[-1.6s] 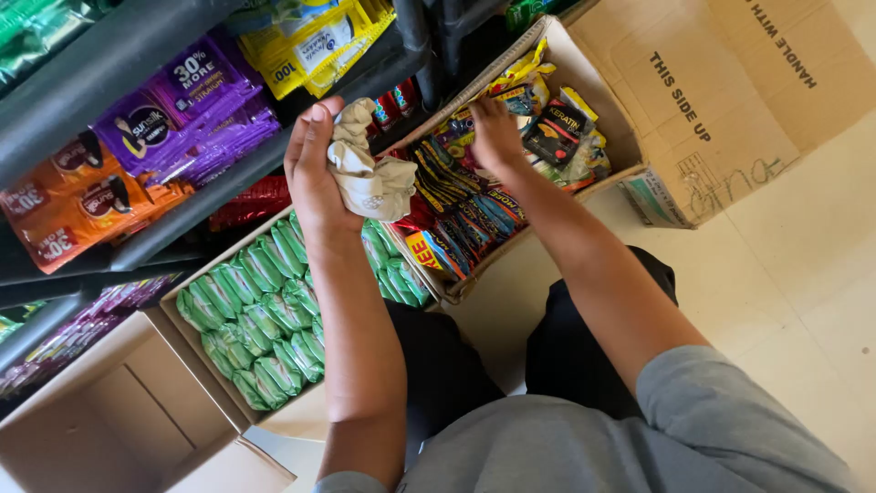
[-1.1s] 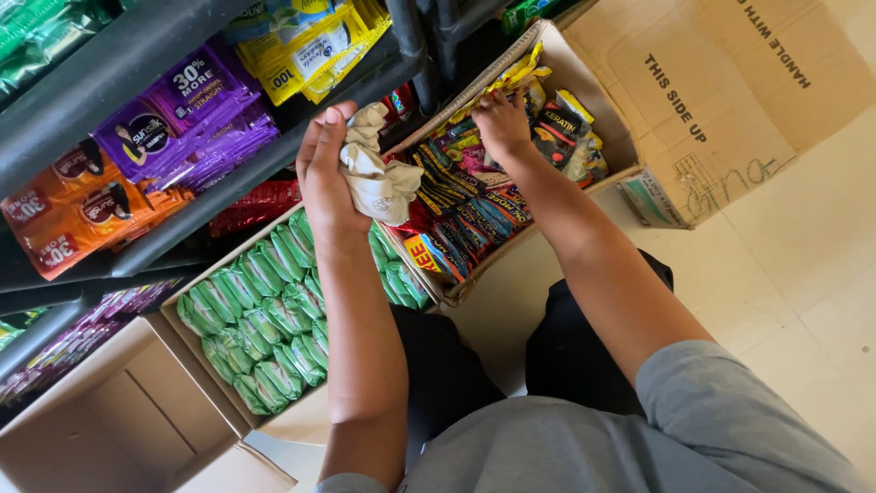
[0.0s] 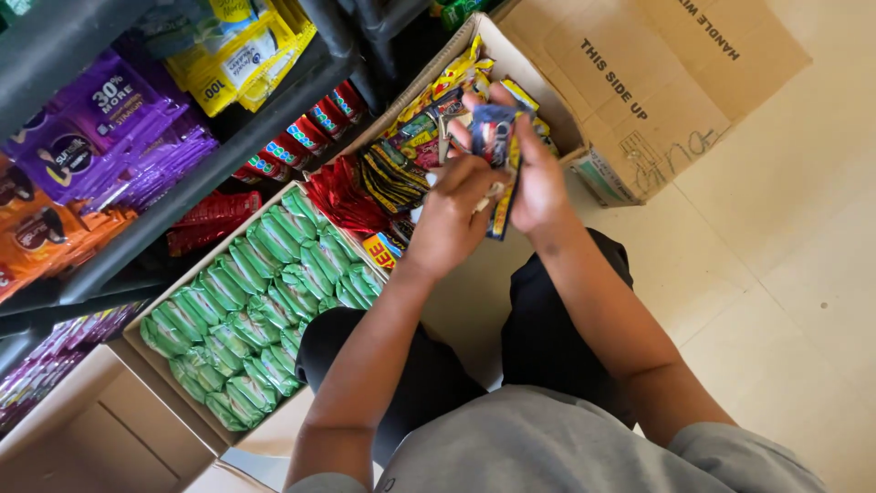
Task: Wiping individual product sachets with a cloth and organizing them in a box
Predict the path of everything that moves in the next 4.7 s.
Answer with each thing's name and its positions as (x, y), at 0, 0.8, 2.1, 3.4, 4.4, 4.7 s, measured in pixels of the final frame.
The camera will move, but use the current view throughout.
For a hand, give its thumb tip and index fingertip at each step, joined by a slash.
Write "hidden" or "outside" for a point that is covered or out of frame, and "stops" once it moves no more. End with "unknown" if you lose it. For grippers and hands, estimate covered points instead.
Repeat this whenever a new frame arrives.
off-white wiping cloth: (482, 200) (445, 164) (436, 162) (474, 221) (464, 179) (463, 199)
blue Clear shampoo sachet: (495, 157) (485, 209) (485, 208) (517, 133) (495, 209) (496, 215)
left hand: (501, 190)/(509, 182) (448, 150)/(453, 135) (438, 147)/(428, 132) (484, 205)/(491, 184) (461, 147)/(461, 146) (468, 157)/(475, 152)
right hand: (528, 114)/(495, 84) (514, 156)/(467, 160) (510, 154)/(466, 151) (565, 119)/(538, 92) (493, 181)/(460, 192) (485, 195)/(467, 189)

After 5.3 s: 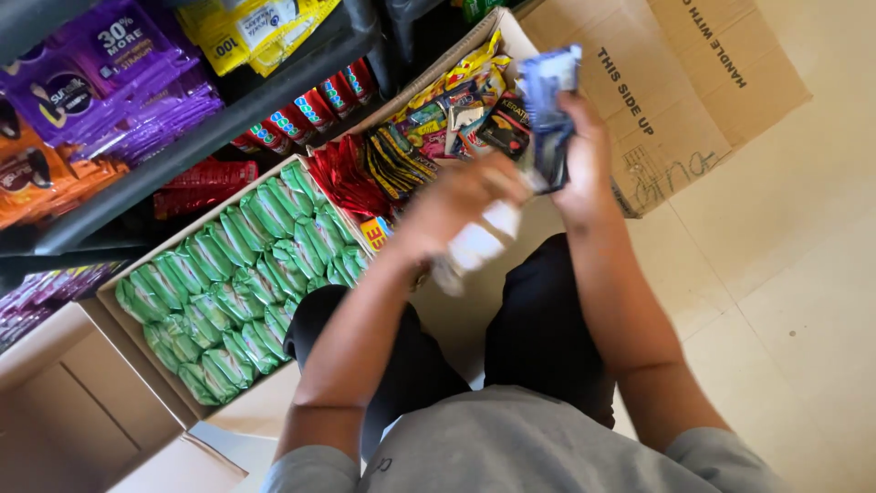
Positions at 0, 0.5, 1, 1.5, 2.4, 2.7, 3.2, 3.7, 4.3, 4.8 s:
off-white wiping cloth: (476, 240) (324, 159) (318, 153) (324, 152) (334, 148) (334, 151) (342, 151) (492, 142) (477, 148) (435, 162)
blue Clear shampoo sachet: (547, 116) (428, 124) (428, 117) (428, 117) hidden hidden hidden hidden hidden hidden
blue Clear shampoo sachet: hidden hidden hidden hidden hidden hidden (445, 108) (479, 175) (472, 208) (484, 164)
left hand: (501, 201)/(516, 198) (276, 99)/(280, 95) (269, 91)/(278, 96) (274, 89)/(282, 93) (294, 85)/(298, 89) (294, 90)/(295, 94) (297, 94)/(299, 95) (486, 154)/(497, 126) (469, 154)/(476, 141) (412, 104)/(432, 117)
right hand: (569, 101)/(549, 92) (435, 132)/(441, 131) (420, 160)/(428, 148) (386, 167)/(411, 130) (442, 107)/(432, 95) (443, 103)/(440, 97) (452, 103)/(459, 104) (487, 165)/(474, 143) (468, 176)/(459, 148) (502, 137)/(475, 138)

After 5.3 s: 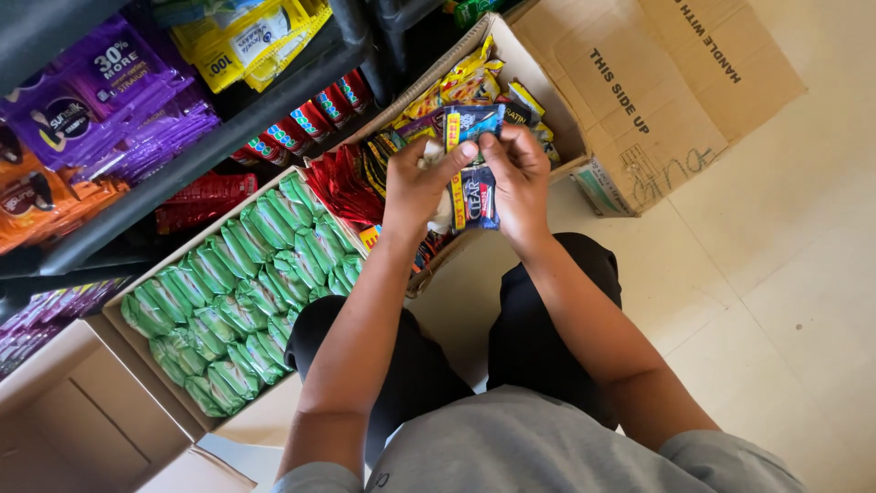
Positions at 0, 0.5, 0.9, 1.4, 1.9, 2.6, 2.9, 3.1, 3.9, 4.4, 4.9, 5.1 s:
off-white wiping cloth: (435, 185) (451, 205) (450, 236) (457, 190) (465, 162) (468, 174) (452, 151) (423, 149) (439, 191) (371, 153) (407, 204) (381, 166)
blue Clear shampoo sachet: (474, 167) (493, 151) (479, 165) (553, 113) (488, 142) (496, 133) (492, 143) (489, 145) (466, 196) (461, 186) (451, 201) (473, 151)
left hand: (475, 151)/(457, 166) (476, 155)/(479, 175) (498, 193)/(487, 188) (475, 178)/(466, 163) (481, 150)/(471, 145) (488, 177)/(478, 167) (461, 145)/(452, 144) (419, 130)/(415, 126) (460, 165)/(446, 154) (330, 108)/(335, 114) (445, 165)/(418, 143) (331, 99)/(350, 108)
right hand: (481, 135)/(480, 136) (509, 115)/(505, 124) (494, 125)/(492, 141) (606, 103)/(581, 86) (519, 142)/(513, 138) (541, 120)/(507, 114) (529, 116)/(489, 100) (489, 146)/(480, 135) (464, 194)/(450, 201) (465, 185)/(457, 199) (446, 192)/(470, 218) (481, 153)/(476, 167)

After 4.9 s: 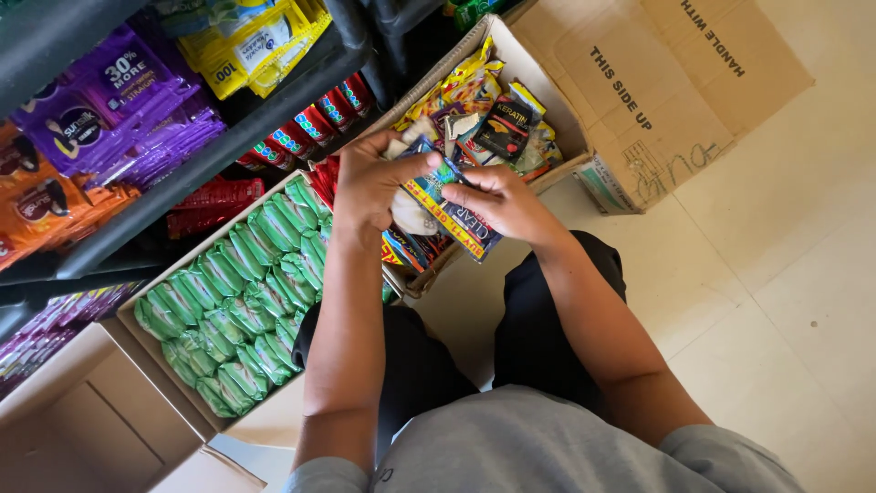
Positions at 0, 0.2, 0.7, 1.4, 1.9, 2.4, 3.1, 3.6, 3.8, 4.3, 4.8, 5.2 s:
off-white wiping cloth: (408, 203) (382, 165) (389, 159) (288, 177) (295, 174) (299, 172) (306, 169) (315, 164) (320, 166) (320, 165) (367, 141) (415, 151)
blue Clear shampoo sachet: (452, 199) (473, 149) (438, 92) (417, 134) (421, 133) hidden hidden hidden hidden hidden hidden hidden
cream and pink sachet: hidden hidden hidden hidden hidden hidden hidden (425, 125) (427, 124) (421, 131) (431, 129) (446, 171)
left hand: (445, 163)/(419, 142) (331, 100)/(350, 108) (405, 141)/(390, 127) (229, 136)/(237, 132) (237, 130)/(244, 128) (242, 125)/(251, 122) (261, 123)/(267, 126) (279, 117)/(278, 117) (280, 115)/(282, 116) (282, 117)/(284, 118) (327, 122)/(311, 114) (427, 122)/(407, 109)
right hand: (446, 190)/(471, 215) (481, 151)/(476, 164) (446, 83)/(430, 79) (409, 162)/(421, 134) (408, 160)/(416, 146) (400, 158)/(412, 152) (462, 135)/(456, 120) (461, 116)/(446, 99) (465, 154)/(433, 137) (431, 145)/(421, 120) (439, 135)/(431, 84) (450, 170)/(419, 109)

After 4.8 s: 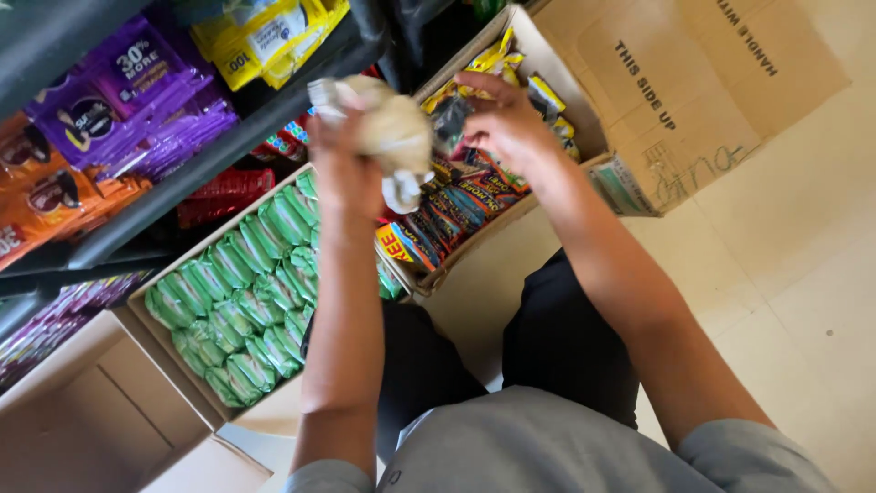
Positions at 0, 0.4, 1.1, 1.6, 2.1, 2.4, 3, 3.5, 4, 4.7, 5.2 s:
off-white wiping cloth: (390, 134) (440, 145) (443, 142) (436, 167) (445, 134) (435, 172) (464, 115) (275, 128) (271, 143) (269, 141) (277, 145)
cream and pink sachet: (454, 123) (473, 167) (496, 123) (516, 115) (488, 100) (508, 96) (454, 85) (466, 101) (428, 139) (419, 130) (416, 130)
left hand: (351, 114)/(335, 105) (455, 116)/(433, 102) (473, 145)/(442, 123) (515, 201)/(520, 154) (489, 141)/(465, 93) (510, 175)/(520, 139) (486, 125)/(504, 98) (210, 101)/(186, 64) (196, 115)/(182, 81) (199, 112)/(187, 78) (210, 115)/(200, 81)
right hand: (463, 130)/(456, 77) (475, 166)/(446, 102) (471, 142)/(475, 120) (506, 96)/(494, 70) (484, 127)/(447, 135) (527, 94)/(480, 66) (489, 102)/(441, 82) (463, 69)/(466, 63) (438, 127)/(438, 114) (383, 178)/(398, 117) (424, 141)/(429, 127)

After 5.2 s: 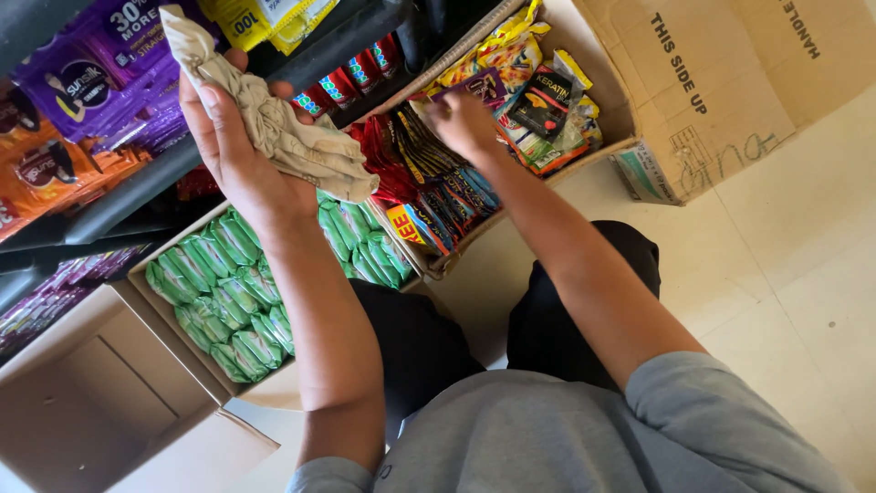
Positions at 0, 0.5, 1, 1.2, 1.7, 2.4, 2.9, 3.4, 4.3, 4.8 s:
off-white wiping cloth: (281, 126) (274, 122) (325, 116) (482, 91) (412, 51) (457, 100) (538, 158) (495, 131) (532, 126) (522, 147)
cream and pink sachet: (431, 115) (451, 117) stops
bright pink sachet: (471, 133) (471, 133) (496, 84) (465, 101) (482, 126) (546, 135) (563, 154) (552, 171) (571, 184) (548, 184)
left hand: (207, 93)/(196, 54) (204, 92)/(198, 51) (281, 80)/(261, 38) (486, 128)/(474, 67) (409, 42)/(392, 17) (463, 56)/(461, 29) (549, 188)/(564, 171) (513, 163)/(519, 124) (570, 129)/(563, 75) (559, 170)/(560, 112)
right hand: (434, 121)/(440, 106) (494, 116)/(484, 114) (506, 66)/(501, 44) (477, 108)/(446, 90) (494, 101)/(460, 93) (566, 81)/(509, 70) (577, 114)/(553, 150) (577, 139)/(535, 134) (589, 124)/(537, 113) (552, 151)/(519, 110)

